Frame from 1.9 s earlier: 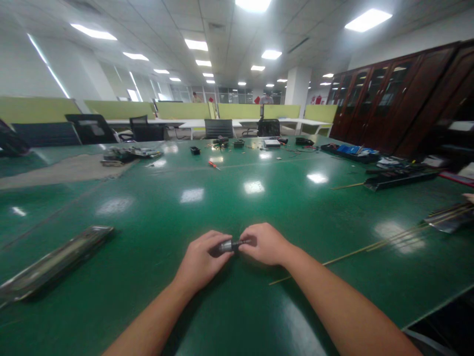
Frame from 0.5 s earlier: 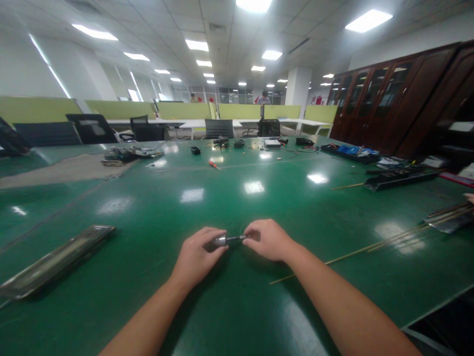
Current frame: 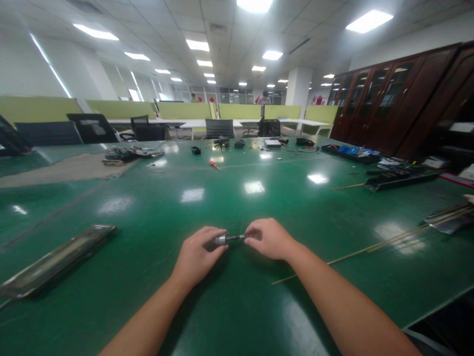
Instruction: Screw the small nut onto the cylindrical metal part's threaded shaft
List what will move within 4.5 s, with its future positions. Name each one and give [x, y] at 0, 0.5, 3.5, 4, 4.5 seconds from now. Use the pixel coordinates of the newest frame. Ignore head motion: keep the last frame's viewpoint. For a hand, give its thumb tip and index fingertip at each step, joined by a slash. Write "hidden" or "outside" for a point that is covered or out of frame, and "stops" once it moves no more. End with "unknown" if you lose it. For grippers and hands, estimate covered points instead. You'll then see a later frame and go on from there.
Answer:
right hand: [246, 241]/[245, 238] [249, 238]/[249, 234] [246, 253]/[239, 241] stops

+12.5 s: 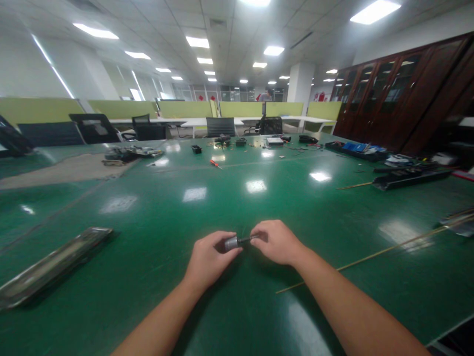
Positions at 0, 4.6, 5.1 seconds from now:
right hand: [252, 241]/[250, 240] [250, 253]/[245, 246] [251, 253]/[245, 246]

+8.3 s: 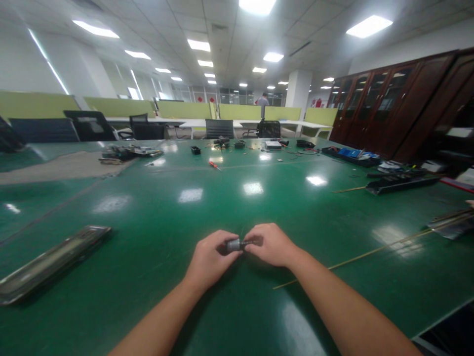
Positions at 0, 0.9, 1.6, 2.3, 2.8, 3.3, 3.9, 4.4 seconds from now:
left hand: [240, 249]/[239, 241] [238, 248]/[237, 239] [236, 249]/[236, 239] [236, 248]/[235, 238] [235, 247]/[234, 237] [235, 247]/[234, 236] stops
right hand: [246, 248]/[243, 244] [248, 246]/[245, 243] [249, 245]/[246, 243] [249, 246]/[247, 242] [251, 244]/[249, 241] [251, 243]/[249, 241] [253, 242]/[250, 239] [255, 241]/[253, 238]

